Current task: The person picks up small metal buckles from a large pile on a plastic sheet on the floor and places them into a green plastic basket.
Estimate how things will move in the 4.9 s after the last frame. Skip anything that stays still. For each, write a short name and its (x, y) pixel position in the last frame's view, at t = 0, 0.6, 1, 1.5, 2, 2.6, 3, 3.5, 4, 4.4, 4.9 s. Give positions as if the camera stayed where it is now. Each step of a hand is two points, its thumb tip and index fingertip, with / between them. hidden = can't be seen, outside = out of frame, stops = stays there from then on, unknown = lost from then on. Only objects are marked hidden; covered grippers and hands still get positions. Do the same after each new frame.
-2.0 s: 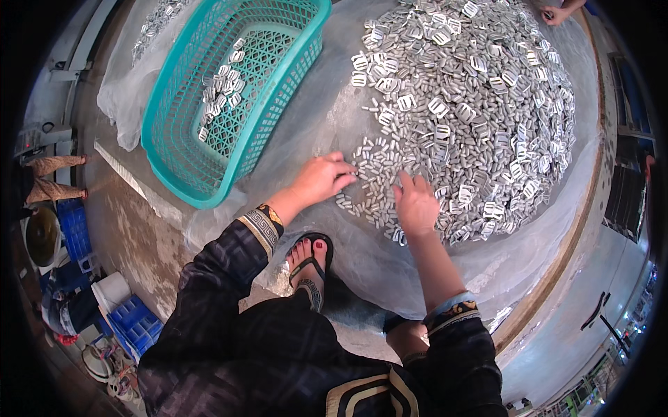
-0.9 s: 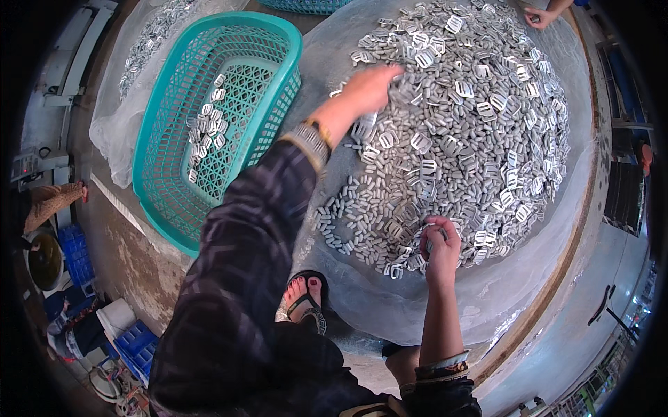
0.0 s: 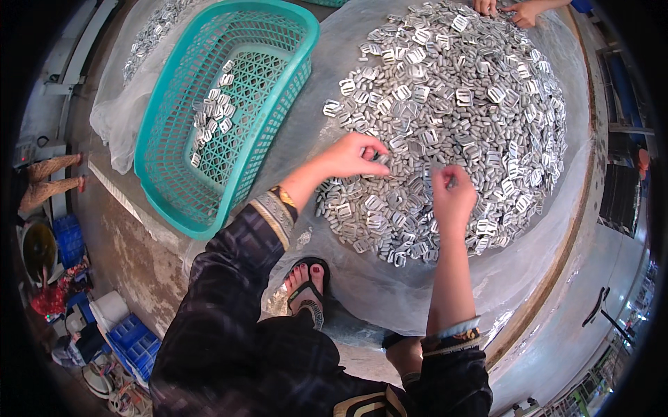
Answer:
handful of silver metal buckles: (378, 157) (365, 124) (353, 139) (311, 127) (250, 113) hidden hidden hidden hidden hidden hidden
handful of silver metal buckles: (450, 180) (456, 182) (461, 184) (447, 193) (434, 201) (416, 212) (404, 219) (402, 221) (285, 189) (216, 113) hidden
handful of silver metal buckles: hidden hidden hidden hidden hidden (333, 180) (324, 191) (204, 145) hidden hidden hidden
left hand: (383, 172)/(383, 157) (376, 142)/(376, 133) (365, 138)/(362, 134) (328, 158)/(326, 144) (284, 130)/(268, 106) (332, 185)/(333, 169) (324, 197)/(331, 181) (199, 148)/(198, 124) (270, 158)/(315, 145) (204, 94)/(201, 90) (230, 85)/(228, 84)
right hand: (438, 173)/(442, 174) (417, 149)/(434, 140) (473, 177)/(463, 159) (409, 192)/(410, 169) (436, 189)/(440, 188) (375, 219)/(385, 204) (397, 211)/(400, 200) (412, 204)/(402, 189) (259, 211)/(270, 171) (390, 196)/(399, 173) (440, 233)/(448, 222)

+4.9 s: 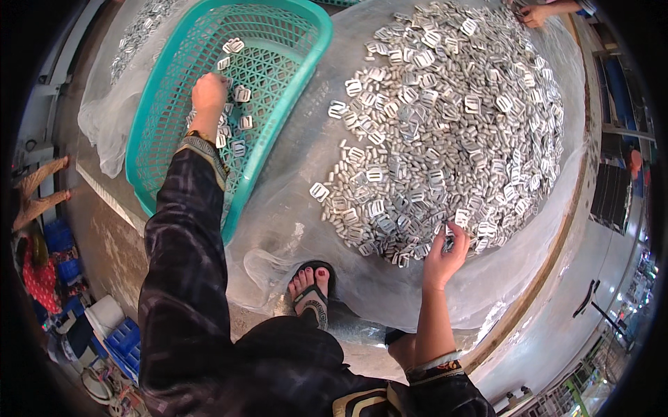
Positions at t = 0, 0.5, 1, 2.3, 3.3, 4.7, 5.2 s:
handful of silver metal buckles: hidden hidden (363, 169) (339, 153) (352, 176) (314, 193) (281, 172)
handful of silver metal buckles: hidden hidden hidden (424, 211) (425, 211) hidden (431, 235)
left hand: (226, 82)/(224, 81) (352, 171)/(358, 159) (371, 160)/(371, 162) (352, 170)/(338, 161) (346, 181)/(355, 168) (320, 202)/(316, 189) (349, 239)/(355, 229)
right hand: (442, 235)/(449, 225) (385, 227)/(393, 220) (368, 214)/(381, 205) (410, 212)/(415, 201) (416, 213)/(424, 200) (352, 221)/(359, 206) (434, 228)/(429, 218)

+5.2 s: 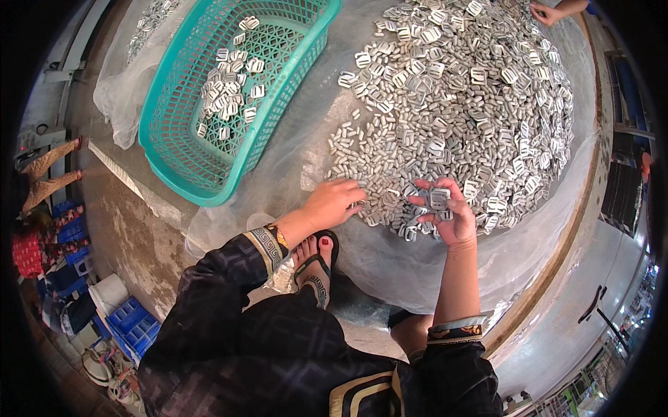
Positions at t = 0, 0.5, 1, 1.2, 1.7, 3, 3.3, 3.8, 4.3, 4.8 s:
handful of silver metal buckles: (288, 132) (232, 85) hidden hidden hidden hidden hidden hidden hidden hidden
handful of silver metal buckles: (439, 203) (402, 202) (404, 191) (427, 193) (445, 193) (339, 147) hidden hidden hidden hidden
left hand: (356, 209)/(363, 198) (337, 146)/(333, 115) (389, 158)/(386, 151) (385, 183)/(385, 175) (366, 190)/(370, 177) (317, 105)/(343, 113) (269, 15)/outside (364, 162)/(383, 145) (368, 141)/(365, 130) (381, 148)/(381, 143)
right hand: (442, 195)/(437, 186) (394, 203)/(401, 198) (395, 191)/(408, 185) (413, 194)/(423, 194) (434, 192)/(440, 188) (381, 181)/(405, 144) (423, 174)/(434, 153) (435, 171)/(438, 170) (406, 160)/(421, 159) (420, 183)/(424, 167)

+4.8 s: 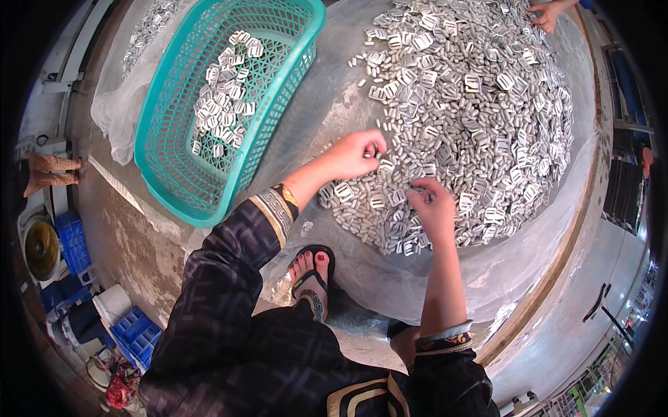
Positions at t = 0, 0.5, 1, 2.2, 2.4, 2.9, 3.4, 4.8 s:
handful of silver metal buckles: (373, 153) (364, 152) hidden (323, 195) (327, 191) (348, 199) (181, 99) hidden
handful of silver metal buckles: (423, 193) (433, 197) (433, 189) (428, 204) (409, 209) (373, 210) hidden hidden
left hand: (372, 162)/(372, 156) (369, 167)/(370, 158) (369, 214)/(378, 200) (328, 205)/(321, 190) (332, 205)/(329, 186) (348, 176)/(358, 179) (179, 84)/(189, 64) (456, 246)/(471, 241)
right hand: (413, 195)/(416, 179) (436, 198)/(437, 176) (423, 193)/(430, 184) (424, 202)/(429, 180) (396, 214)/(395, 202) (361, 215)/(368, 198) (512, 256)/(539, 257) (501, 260)/(507, 254)

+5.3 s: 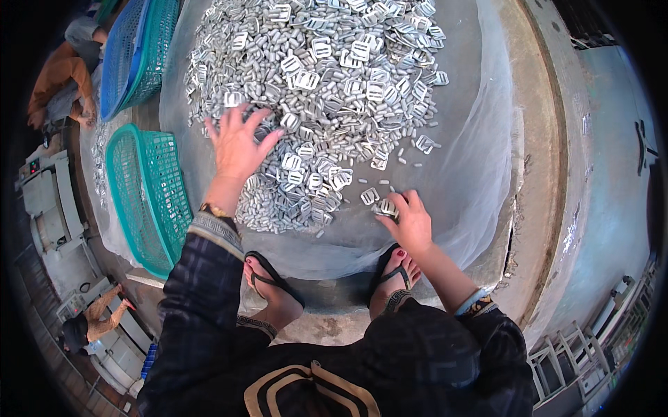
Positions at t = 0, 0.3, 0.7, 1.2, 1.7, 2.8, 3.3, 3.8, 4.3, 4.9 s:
handful of silver metal buckles: (387, 208) (417, 203) (424, 201) (444, 183) hidden (408, 213) (411, 206) (390, 196) hidden hidden
handful of silver metal buckles: hidden hidden (359, 191) (380, 208) (388, 207) (342, 179) (339, 180) (360, 192) (181, 186) hidden
left hand: (275, 133)/(266, 119) (356, 196)/(352, 187) (358, 196)/(367, 184) (370, 215)/(374, 208) (383, 212)/(386, 199) (345, 180)/(338, 172) (335, 185)/(341, 168) (354, 176)/(371, 166) (167, 198)/(175, 164) (108, 213)/(99, 225)
right hand: (385, 215)/(391, 198) (420, 200)/(418, 191) (422, 203)/(419, 189) (433, 167)/(435, 166) (424, 161)/(433, 154) (409, 226)/(415, 214) (414, 215)/(416, 204) (393, 193)/(394, 188) (377, 199)/(377, 193) (341, 214)/(334, 196)

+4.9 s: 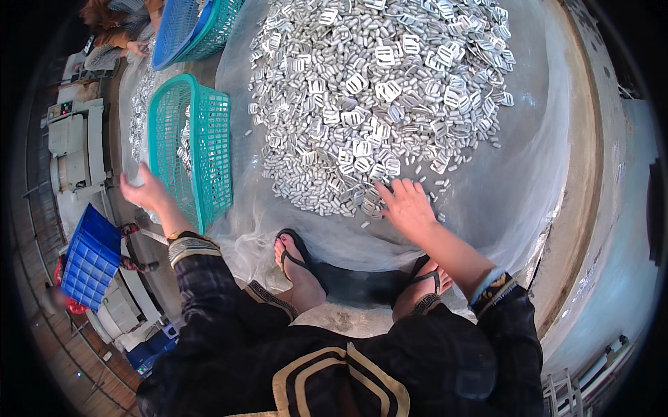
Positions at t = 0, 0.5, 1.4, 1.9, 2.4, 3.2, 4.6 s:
handful of silver metal buckles: hidden (467, 198) (458, 182) (448, 189) (452, 191) hidden hidden
handful of silver metal buckles: hidden (409, 200) (404, 178) (405, 176) (394, 179) (371, 178) hidden
left hand: (143, 160)/(130, 170) (404, 204)/(403, 178) (400, 190)/(398, 179) (403, 177)/(402, 168) (397, 185)/(396, 175) (387, 188)/(385, 176) (169, 126)/(152, 132)
right hand: (389, 209)/(386, 190) (460, 202)/(461, 192) (451, 181)/(452, 181) (429, 190)/(436, 187) (445, 195)/(443, 182) (432, 211)/(435, 193) (413, 246)/(410, 238)

